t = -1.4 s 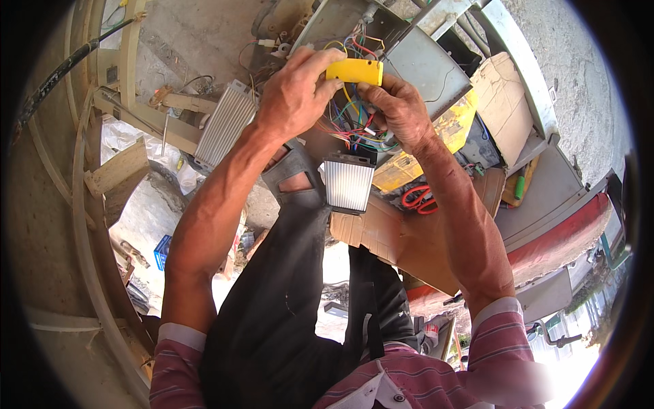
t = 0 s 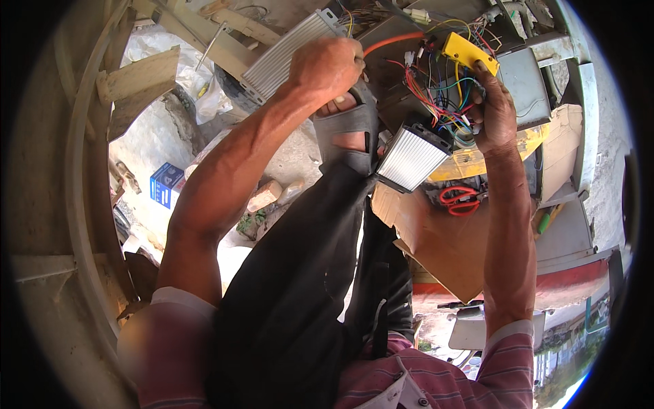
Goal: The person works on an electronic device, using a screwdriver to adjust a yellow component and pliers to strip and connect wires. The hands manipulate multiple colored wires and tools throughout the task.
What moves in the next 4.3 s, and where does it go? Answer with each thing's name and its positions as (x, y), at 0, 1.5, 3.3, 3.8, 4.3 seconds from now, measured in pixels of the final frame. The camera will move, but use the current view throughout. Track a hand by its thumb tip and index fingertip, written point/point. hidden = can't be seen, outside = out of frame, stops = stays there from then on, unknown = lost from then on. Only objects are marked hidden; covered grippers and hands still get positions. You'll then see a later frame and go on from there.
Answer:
left hand: (359, 63)/(355, 58) (392, 67)/(381, 56) (434, 40)/(437, 35) (475, 55)/(475, 49) (465, 48)/(466, 42)
right hand: (482, 64)/(466, 65) (472, 63)/(460, 68) (466, 64)/(450, 70) (463, 64)/(447, 74) (451, 64)/(441, 67)

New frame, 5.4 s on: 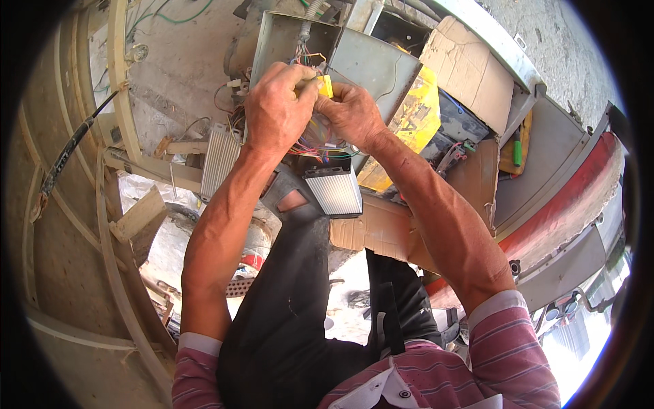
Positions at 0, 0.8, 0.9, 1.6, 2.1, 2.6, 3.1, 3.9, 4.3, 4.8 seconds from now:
yellow plastic terminal box: (323, 87) (322, 87) (322, 87) (322, 87) (324, 88) (324, 87) (327, 88) (312, 86) (335, 77) (336, 79)
left hand: (311, 83)/(309, 73) (311, 82)/(307, 77) (311, 81)/(309, 75) (313, 82)/(309, 74) (315, 81)/(312, 72) (315, 82)/(311, 74) (318, 81)/(312, 74) (268, 86)/(268, 77) (311, 73)/(307, 72) (320, 69)/(308, 65)
right hand: (309, 99)/(317, 107) (310, 101)/(319, 106) (311, 102)/(320, 107) (309, 101)/(317, 107) (310, 103)/(316, 107) (308, 101)/(315, 107) (313, 103)/(318, 107) (317, 90)/(318, 102) (326, 85)/(329, 95) (323, 86)/(325, 95)

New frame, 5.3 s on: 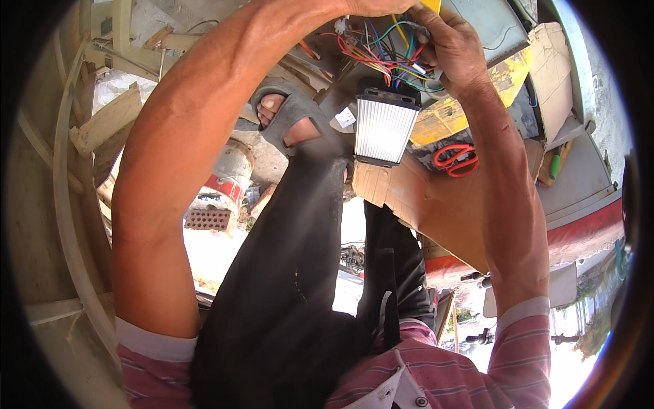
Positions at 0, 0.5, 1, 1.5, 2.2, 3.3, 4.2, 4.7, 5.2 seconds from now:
yellow plastic terminal box: (429, 5) (436, 7) (437, 7) (434, 5) (438, 11) (430, 17) (410, 4) (408, 3) (405, 1)
left hand: outside outside outside outside outside outside (315, 69)/(308, 65) (288, 53)/(299, 31) (324, 43)/(326, 34)
right hand: (418, 6)/(408, 16) (420, 7)/(413, 21) (420, 9)/(417, 24) (418, 6)/(412, 23) (416, 9)/(411, 27) (407, 9)/(404, 32) (423, 9)/(410, 19) (420, 7)/(406, 19) (414, 6)/(401, 20)

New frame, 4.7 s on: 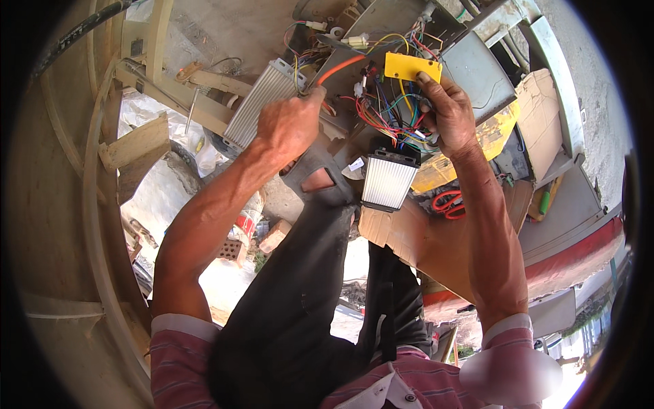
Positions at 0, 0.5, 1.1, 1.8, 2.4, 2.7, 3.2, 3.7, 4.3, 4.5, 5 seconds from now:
left hand: (309, 108)/(319, 88) (340, 100)/(341, 91) (341, 113)/(326, 98) (322, 100)/(318, 89) (307, 119)/(300, 111) (323, 122)/(314, 97) (330, 111)/(328, 102) (344, 98)/(336, 100) (325, 94)/(320, 92) (307, 75)/(307, 70) (412, 60)/(410, 55)
right hand: (422, 73)/(410, 82) (417, 73)/(406, 83) (421, 73)/(410, 83) (415, 73)/(406, 85) (411, 74)/(402, 86) stops

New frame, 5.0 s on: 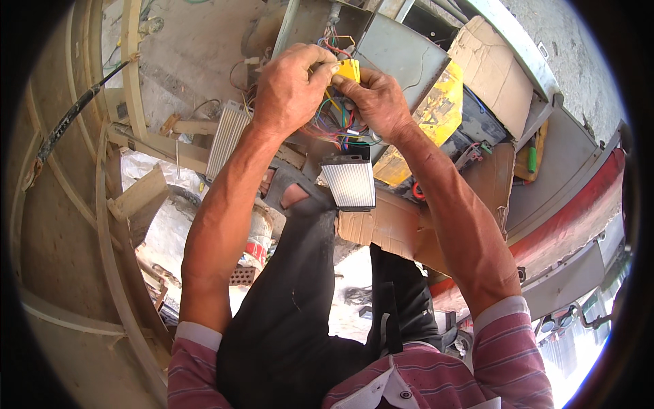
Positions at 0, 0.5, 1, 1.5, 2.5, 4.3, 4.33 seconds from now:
left hand: (330, 65)/(328, 61) (332, 66)/(332, 60) (335, 64)/(334, 59) (338, 62)/(340, 57) (336, 66)/(337, 59) (287, 112)/(294, 113) (288, 111)/(294, 111)

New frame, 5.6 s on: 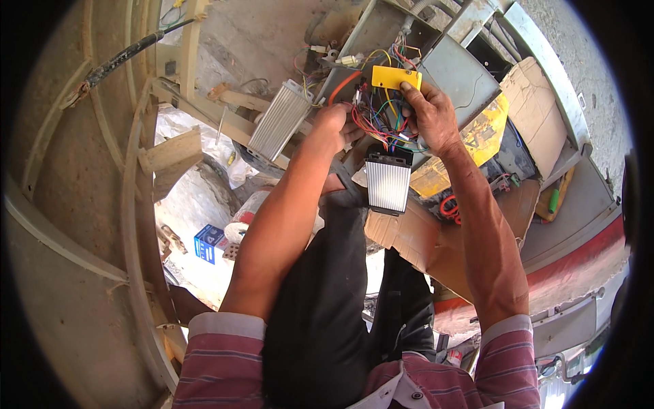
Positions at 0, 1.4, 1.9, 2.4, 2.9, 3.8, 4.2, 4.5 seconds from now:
left hand: (346, 106)/(355, 105) (357, 112)/(353, 114) (355, 115)/(350, 114) (364, 80)/(362, 72) (373, 87)/(371, 81) stops

